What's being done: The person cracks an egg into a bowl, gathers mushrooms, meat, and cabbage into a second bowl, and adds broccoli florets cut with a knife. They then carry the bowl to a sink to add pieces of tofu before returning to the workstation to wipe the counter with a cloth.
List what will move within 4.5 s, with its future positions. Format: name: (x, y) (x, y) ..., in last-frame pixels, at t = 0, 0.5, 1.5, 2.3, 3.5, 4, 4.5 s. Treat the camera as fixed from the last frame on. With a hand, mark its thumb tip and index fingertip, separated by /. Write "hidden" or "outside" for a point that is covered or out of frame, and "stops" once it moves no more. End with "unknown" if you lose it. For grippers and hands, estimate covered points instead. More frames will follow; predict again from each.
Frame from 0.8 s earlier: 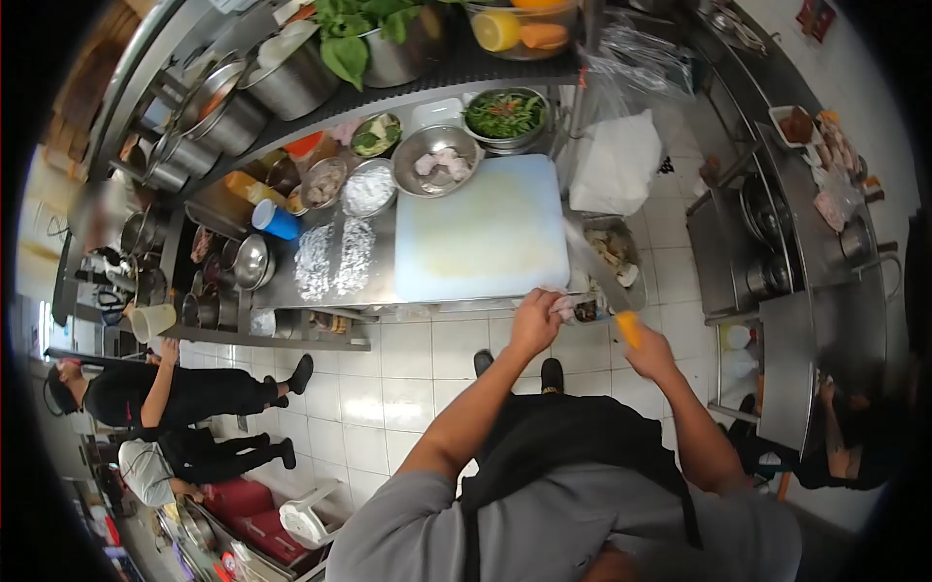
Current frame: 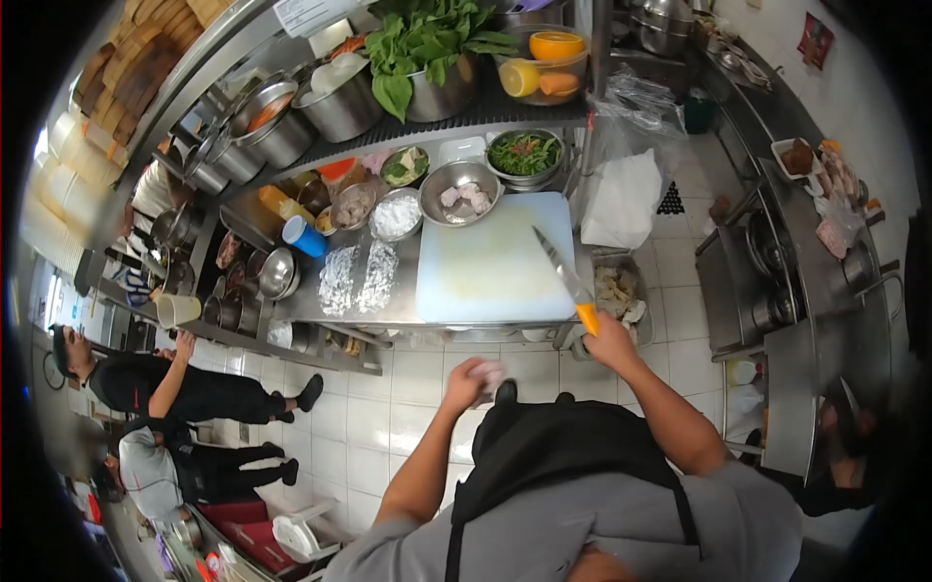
knife with orange handle: (568, 279) (540, 260) stops
pinkish wiping cloth: (488, 380) (412, 374) (417, 332) (400, 302) hidden hidden hidden
left hand: (484, 380)/(493, 368) (399, 369)/(405, 351) (409, 322)/(423, 311) (393, 289)/(388, 279) unknown
right hand: (591, 336)/(596, 318) (475, 353)/(465, 318) (420, 345)/(423, 311) (601, 428)/(614, 412) unknown

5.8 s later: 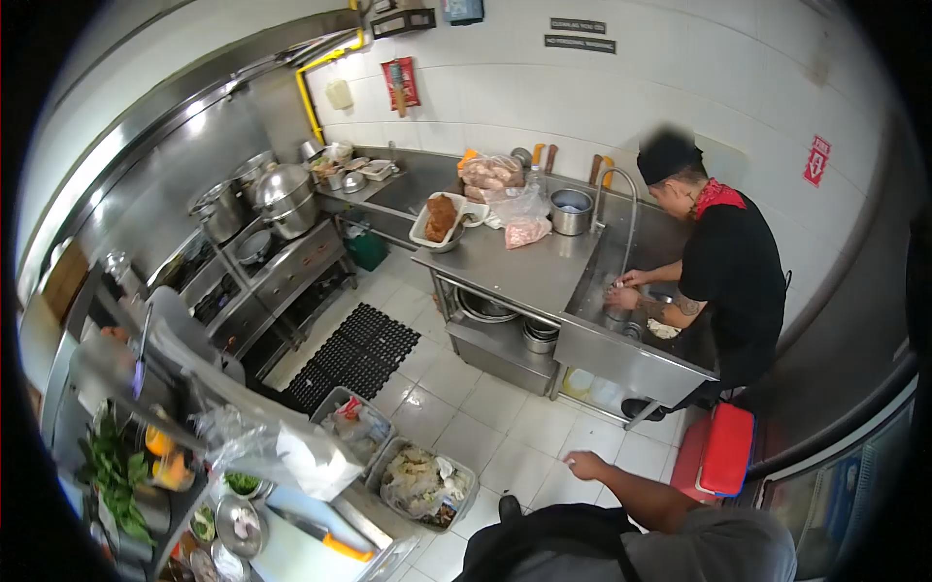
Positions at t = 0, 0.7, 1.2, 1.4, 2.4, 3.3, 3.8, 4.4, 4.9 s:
left hand: (443, 561)/(439, 564) (439, 436)/(434, 441) (396, 406)/(396, 412) (365, 369)/(366, 376) (297, 306)/(295, 310) (402, 175)/(405, 183) (397, 186)/(397, 184) (387, 203)/(392, 197) (400, 245)/(411, 243)
right hand: (569, 466)/(564, 461) (526, 340)/(526, 340) (395, 258)/(391, 258) (344, 222)/(342, 223) (383, 169)/(383, 171) (382, 209)/(388, 210) (327, 308)/(330, 314) (303, 412)/(301, 421) (341, 413)/(344, 415)

